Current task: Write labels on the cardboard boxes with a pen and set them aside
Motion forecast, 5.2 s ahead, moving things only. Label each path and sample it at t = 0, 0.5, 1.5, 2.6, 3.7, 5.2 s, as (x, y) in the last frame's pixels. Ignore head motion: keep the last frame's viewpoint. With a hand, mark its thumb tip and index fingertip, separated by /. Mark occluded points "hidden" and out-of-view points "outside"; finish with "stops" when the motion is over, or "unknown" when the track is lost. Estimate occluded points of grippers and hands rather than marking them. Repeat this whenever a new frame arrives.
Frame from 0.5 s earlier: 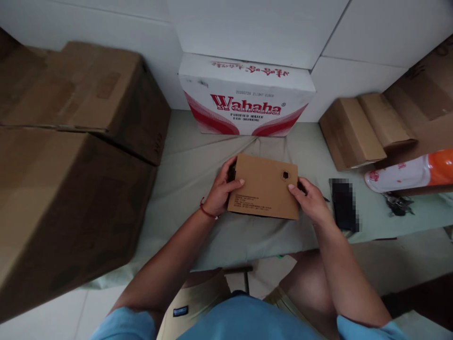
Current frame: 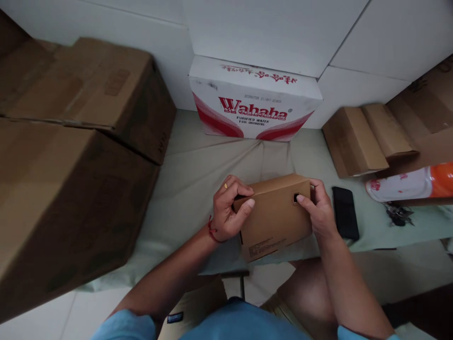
pen with black grip: (327, 205) (327, 205) (352, 195) (308, 198) (306, 200) (312, 200)
left hand: (255, 202)/(252, 200) (258, 196)/(264, 194) (266, 202)/(275, 195) (267, 204)/(278, 200) (267, 205)/(277, 201) (265, 208)/(280, 205)
right hand: (297, 195)/(301, 183) (289, 192)/(281, 186) (332, 184)/(337, 191) (289, 192)/(287, 190) (288, 196)/(286, 202) (296, 190)/(294, 196)

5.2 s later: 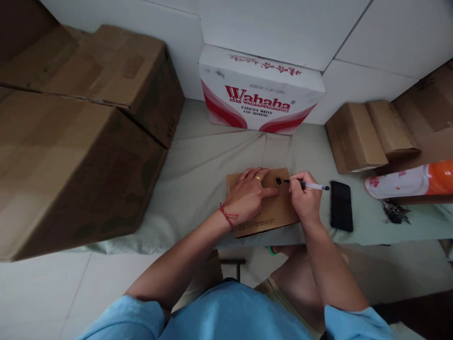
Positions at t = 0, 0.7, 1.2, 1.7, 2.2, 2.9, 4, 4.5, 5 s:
pen with black grip: (306, 185) (318, 183) (305, 191) stops
black smartphone: (341, 206) (341, 206) (341, 204) (338, 201) (320, 191) (300, 200) (334, 194) (341, 200) (341, 200)
left hand: (262, 194)/(277, 193) (263, 191)/(271, 188) (263, 190)/(268, 187) (265, 190)/(268, 188) (265, 190)/(268, 188) (266, 191)/(268, 188) (264, 190)/(267, 187) (248, 176)/(247, 172) (250, 217)/(227, 177)
right hand: (293, 178)/(291, 184) (312, 179)/(308, 173) (326, 196)/(348, 190) (326, 206)/(348, 208) (306, 200)/(319, 187) (281, 212)/(309, 192) (320, 198)/(339, 196) (315, 188)/(308, 187) (293, 203)/(288, 186)

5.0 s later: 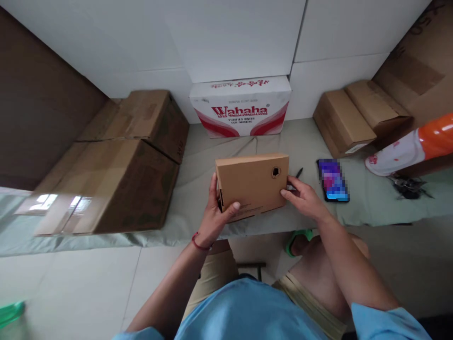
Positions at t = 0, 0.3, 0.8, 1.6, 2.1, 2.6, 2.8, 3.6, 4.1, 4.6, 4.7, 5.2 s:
small flat brown cardboard box: (253, 186) (236, 185) (170, 135) (183, 121) stops
long taped cardboard box: (343, 123) (343, 123) (343, 123) (343, 123) (341, 123) (322, 95) (275, 152) (249, 168) (255, 169) (245, 171) (245, 173) (253, 177)
left hand: (239, 202)/(221, 175) (226, 208)/(209, 190) (195, 155)/(161, 152) (198, 156)/(196, 153) (217, 167)/(215, 162) (215, 163)/(214, 162) (196, 154)/(212, 156) (198, 162)/(214, 156) (200, 160)/(219, 160) (207, 163)/(216, 163) (206, 167)/(213, 162) (211, 175)/(214, 159)
right hand: (281, 189)/(277, 176) (274, 195)/(268, 189) (275, 197)/(270, 198) (281, 193)/(277, 195) (341, 139)/(369, 131) (349, 138)/(354, 126) (311, 162)/(301, 159) (285, 163)/(283, 164) (295, 158)/(287, 166) (286, 170)/(279, 163) (287, 165)/(284, 161) (294, 161)/(288, 167)

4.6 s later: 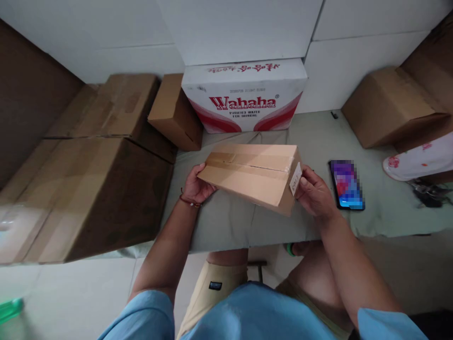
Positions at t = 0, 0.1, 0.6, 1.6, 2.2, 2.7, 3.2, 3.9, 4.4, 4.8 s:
long taped cardboard box: (251, 177) (251, 179) (261, 185) (269, 183) (251, 169) (245, 165) (251, 183) (255, 244) (253, 239) (253, 240)
pen with black grip: hidden hidden hidden hidden hidden hidden hidden (303, 192) (299, 182) (340, 168)
left hand: (205, 164)/(216, 163) (205, 170)/(212, 162) (211, 180)/(214, 160) (217, 191)/(223, 165) (205, 165)/(216, 166) (203, 183)/(191, 154) (198, 182)/(210, 159) (229, 185)/(230, 180) (249, 196)/(246, 177) (251, 197)/(251, 176)
right hand: (301, 179)/(291, 167) (301, 172)/(296, 164) (308, 165)/(300, 171) unknown

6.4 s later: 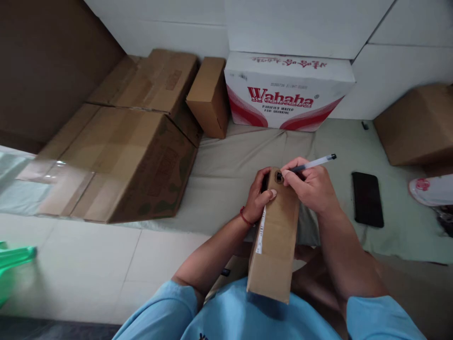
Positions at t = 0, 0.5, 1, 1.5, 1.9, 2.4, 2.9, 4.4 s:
pen with black grip: (309, 165) (321, 167) (312, 169) (313, 168) (315, 168) (316, 168) (316, 169) (313, 188)
right hand: (284, 172)/(284, 181) (295, 167)/(292, 173) (286, 169)/(284, 173) (288, 168)/(286, 172) (290, 169)/(289, 174) (291, 169)/(289, 175) (291, 170)/(289, 175) (342, 189)/(363, 178)

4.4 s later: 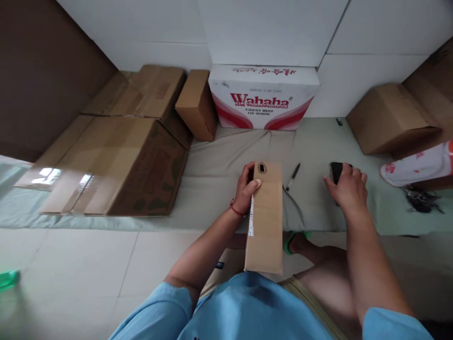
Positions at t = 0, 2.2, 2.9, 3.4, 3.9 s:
long taped cardboard box: (265, 217) (272, 213) (273, 214) (282, 215) (271, 204)
black smartphone: (343, 183) (302, 191) (348, 196) (357, 211) (357, 211)
left hand: (260, 181)/(260, 165) (263, 179)/(260, 165) (263, 180)/(261, 166) (267, 181)/(257, 166) (251, 244)/(255, 210)
right hand: (323, 178)/(341, 167) (287, 203)/(316, 189) (335, 197)/(353, 194) (273, 261)/(311, 231) (296, 238)/(287, 216)

